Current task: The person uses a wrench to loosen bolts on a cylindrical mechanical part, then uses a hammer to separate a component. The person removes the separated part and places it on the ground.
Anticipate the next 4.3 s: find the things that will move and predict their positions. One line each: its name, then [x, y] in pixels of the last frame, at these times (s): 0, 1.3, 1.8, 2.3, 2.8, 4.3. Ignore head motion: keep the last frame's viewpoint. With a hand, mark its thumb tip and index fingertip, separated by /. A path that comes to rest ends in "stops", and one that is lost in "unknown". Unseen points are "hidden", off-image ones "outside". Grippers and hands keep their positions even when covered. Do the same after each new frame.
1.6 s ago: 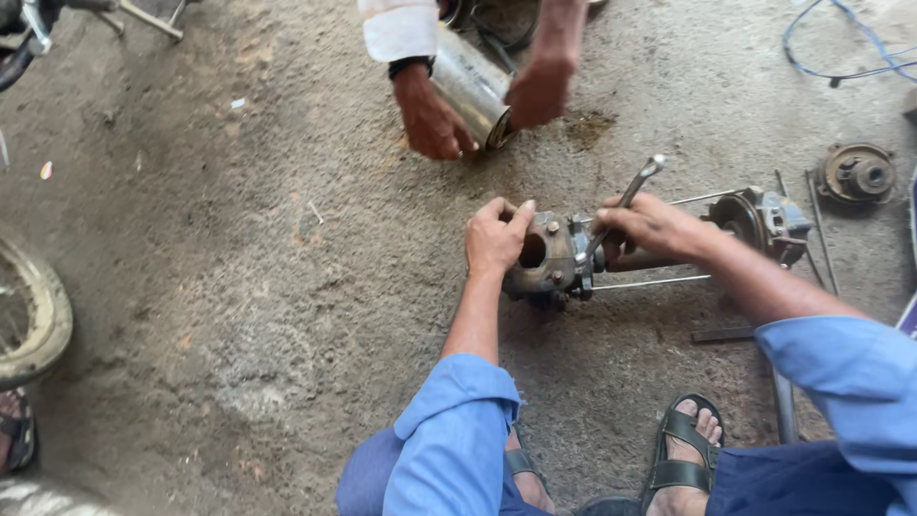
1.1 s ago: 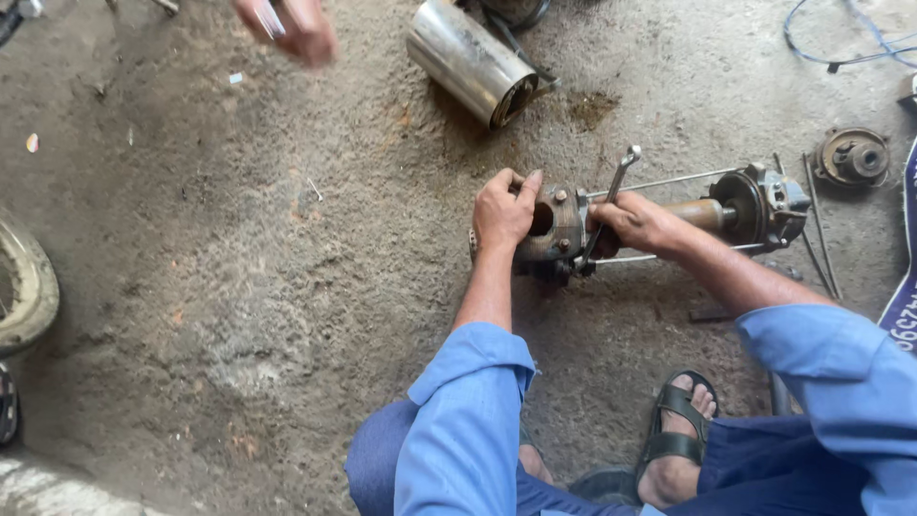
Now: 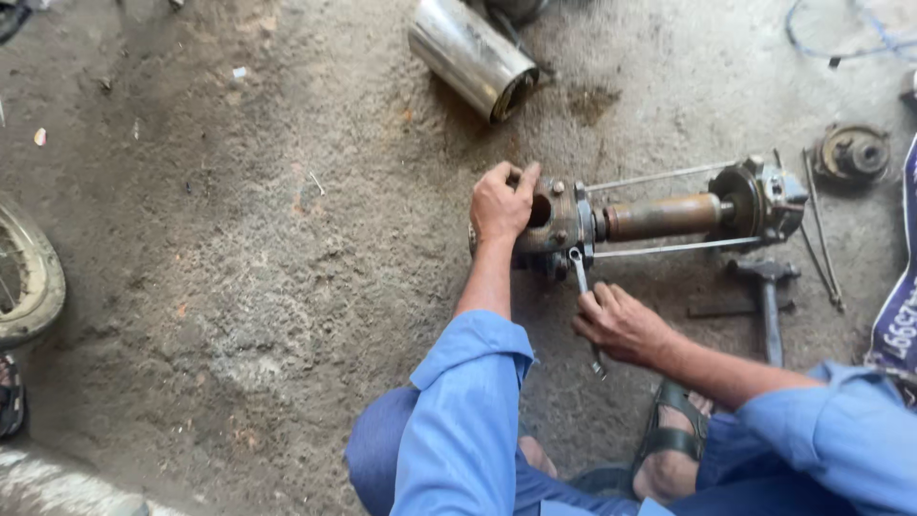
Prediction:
silver ring wrench: [587, 311] [548, 334] [562, 332] [648, 281] [702, 286] [783, 252]
rusty pump assembly with shaft and tie rods: [635, 219] [574, 252] [604, 242] [650, 233] [695, 247] [706, 239]
left hand: [538, 167]/[520, 184] [477, 207]/[471, 215] [512, 304]/[513, 310] [570, 278]/[571, 282] [596, 286]/[598, 288] [602, 272]/[598, 266]
right hand: [588, 328]/[592, 319] [559, 361]/[555, 346] [569, 362]/[565, 351] [621, 288]/[646, 281] [673, 290]/[674, 279] [762, 247]/[763, 255]

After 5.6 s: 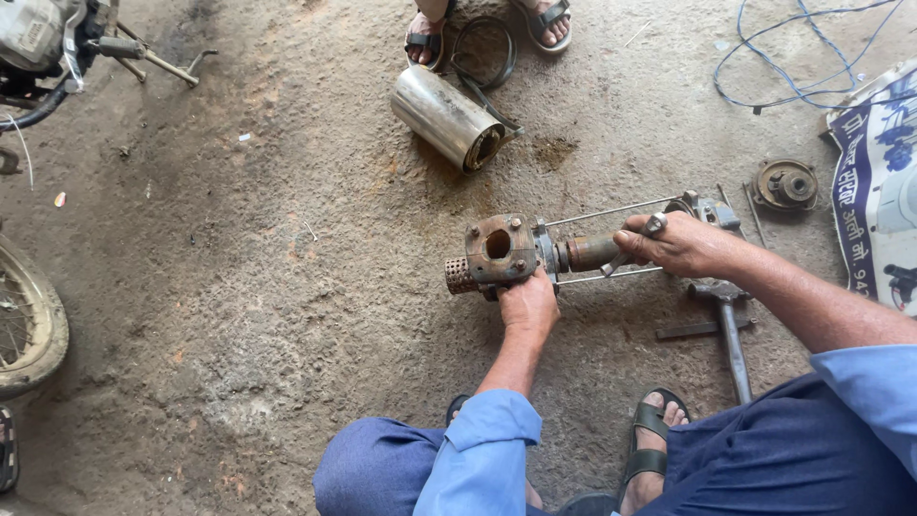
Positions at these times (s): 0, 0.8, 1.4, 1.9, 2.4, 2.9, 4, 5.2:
silver ring wrench: [633, 245] [633, 247] [634, 241] [634, 245] [637, 243] [630, 237] [552, 236] [558, 262]
rusty pump assembly with shaft and tie rods: [592, 251] [592, 253] [592, 252] [592, 253] [591, 255] [590, 253] [594, 273] [585, 300]
small dark bolt: hidden hidden hidden hidden hidden [590, 310] [618, 325] hidden
left hand: [539, 294]/[537, 287] [539, 295]/[535, 283] [536, 286]/[536, 282] [541, 297]/[536, 284] [540, 292]/[538, 285] [595, 317]/[583, 307] [508, 293]/[502, 316] [508, 347]/[503, 359]
right hand: [620, 237]/[629, 250] [622, 240]/[631, 250] [621, 234]/[631, 247] [622, 237]/[630, 250] [624, 236]/[634, 249] [617, 231]/[627, 243] [544, 228]/[550, 237] [553, 246]/[553, 265]

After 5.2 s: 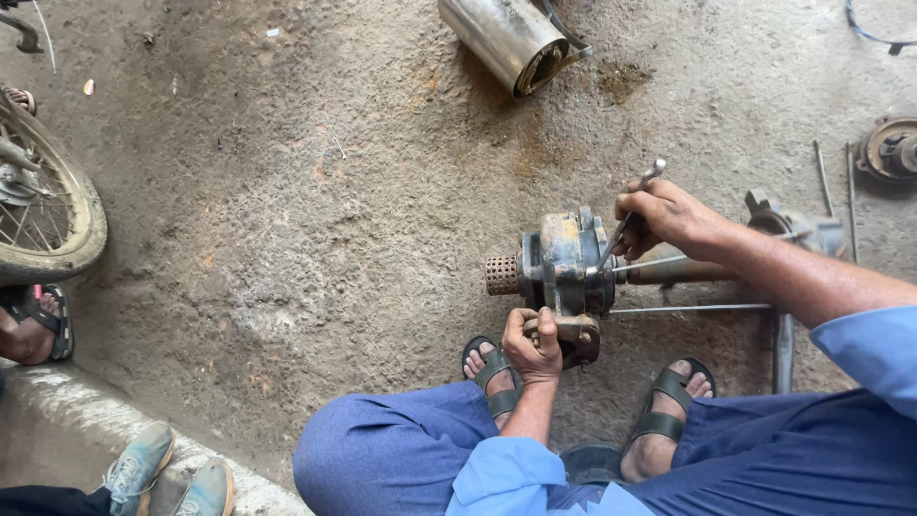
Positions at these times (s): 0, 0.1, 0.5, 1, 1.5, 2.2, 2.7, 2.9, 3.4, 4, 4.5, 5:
silver ring wrench: [629, 215] [629, 216] [636, 239] [631, 306] [610, 323] [646, 326] [639, 281] [649, 274] [768, 209] [773, 182] [741, 106] [717, 116]
rusty pump assembly with shaft and tie rods: [655, 268] [658, 272] [663, 280] [664, 274] [667, 278] [666, 280] [654, 279] [651, 273] [654, 258] [635, 236] [622, 170] [617, 163]
left hand: [547, 310]/[538, 320] [551, 315]/[539, 324] [553, 318]/[539, 334] [554, 315]/[536, 334] [520, 320]/[514, 335] [559, 318]/[542, 316] [481, 289]/[492, 296] [481, 264]/[510, 265] [480, 251]/[500, 245] [468, 242]/[491, 230] [465, 200]/[474, 206] [592, 235]/[583, 185]
right hand: [627, 194]/[621, 218] [626, 192]/[621, 219] [634, 221]/[629, 241] [621, 316]/[622, 308] [622, 372]/[613, 355] [623, 364]/[640, 363] [630, 289]/[649, 290] [632, 274]/[662, 285] [749, 237]/[793, 202] [753, 218]/[800, 183] [721, 137]/[761, 87] [685, 102]/[698, 129]

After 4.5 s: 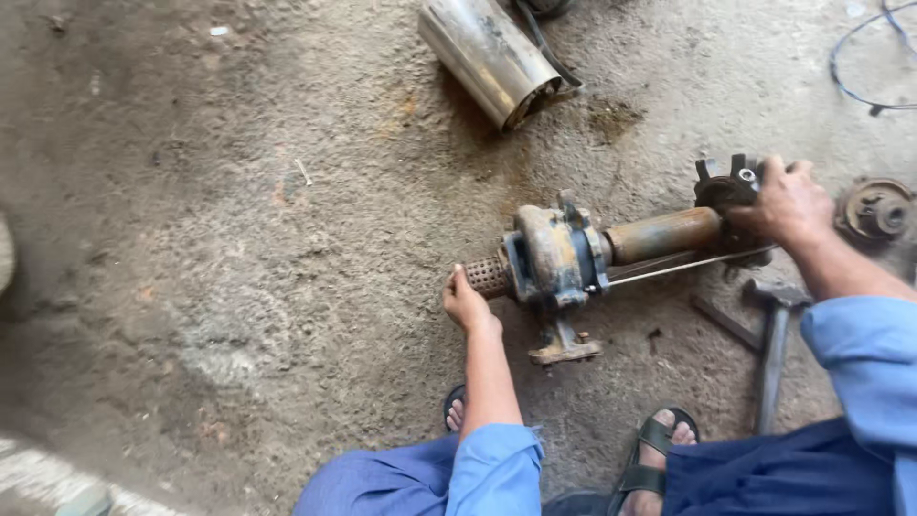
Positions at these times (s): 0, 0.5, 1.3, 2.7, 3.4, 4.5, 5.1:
silver ring wrench: [749, 183] [739, 209] [633, 237] [603, 323] [599, 317] [617, 341] [630, 336]
left hand: [453, 263]/[461, 267] [601, 326]/[594, 273] [604, 325]/[593, 290] [589, 312]/[579, 295] [587, 320]/[581, 295] [582, 318]/[575, 296] [595, 306]/[578, 280]
right hand: [727, 213]/[771, 166] [708, 194]/[714, 216] [613, 212]/[616, 244] [591, 322]/[584, 303] [582, 318]/[590, 319] [617, 318]/[617, 304] [622, 318]/[622, 299]

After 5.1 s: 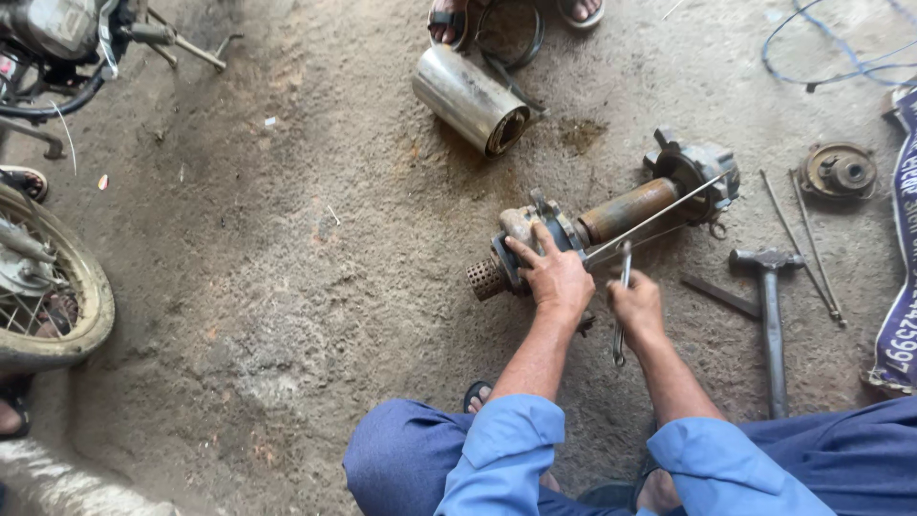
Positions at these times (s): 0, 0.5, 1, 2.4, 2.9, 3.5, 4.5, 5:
silver ring wrench: [623, 302] [608, 302] [627, 280] [574, 208] [594, 327] [585, 217] [616, 300] [584, 207]
left hand: [581, 274]/[564, 255] [571, 263]/[563, 259] [581, 271]/[566, 255] [567, 283]/[550, 221] [564, 284]/[559, 226] [574, 287]/[572, 252] [570, 283]/[571, 256] [579, 285]/[570, 253]
right hand: [611, 285]/[611, 271] [596, 279]/[585, 273] [617, 259]/[647, 214] [565, 225]/[577, 231] [584, 339]/[589, 330] [576, 228]/[579, 235] [605, 305]/[601, 301] [576, 214]/[572, 228]

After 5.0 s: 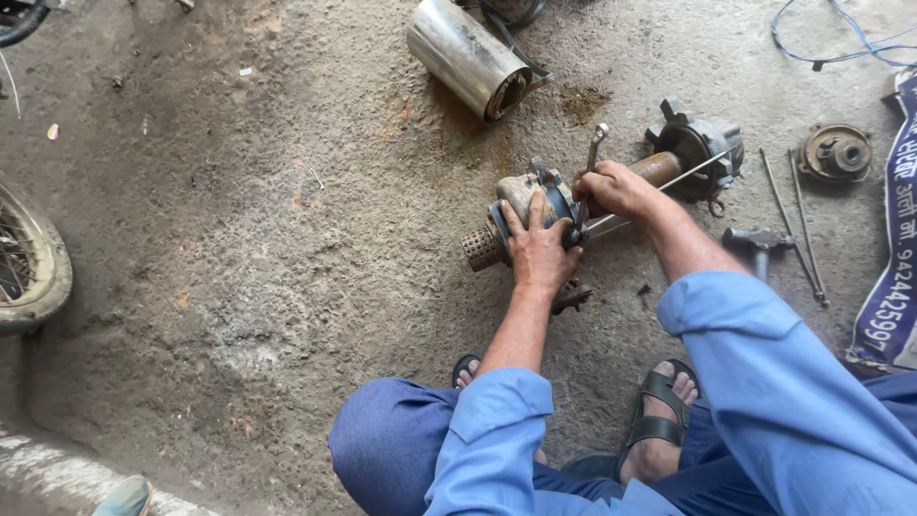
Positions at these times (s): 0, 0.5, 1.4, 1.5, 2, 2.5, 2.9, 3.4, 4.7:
silver ring wrench: [589, 175] [569, 174] [594, 267] [603, 296] [624, 281] [613, 283] [611, 284] [635, 255] [587, 261]
left hand: [579, 257]/[572, 224] [576, 258]/[547, 187] [571, 249]/[565, 236] [571, 249]/[564, 236] [576, 238]/[567, 222] [576, 239]/[566, 222] [572, 239]/[565, 228] [549, 258]/[569, 228] [567, 266]/[567, 244]
right hand: [581, 182]/[575, 197] [565, 178]/[565, 197] [586, 266]/[597, 260] [594, 260]/[600, 264] [608, 274]/[626, 262] [600, 283]/[613, 268] [599, 280]/[601, 270] [597, 245]/[603, 243] [579, 253]/[582, 246]

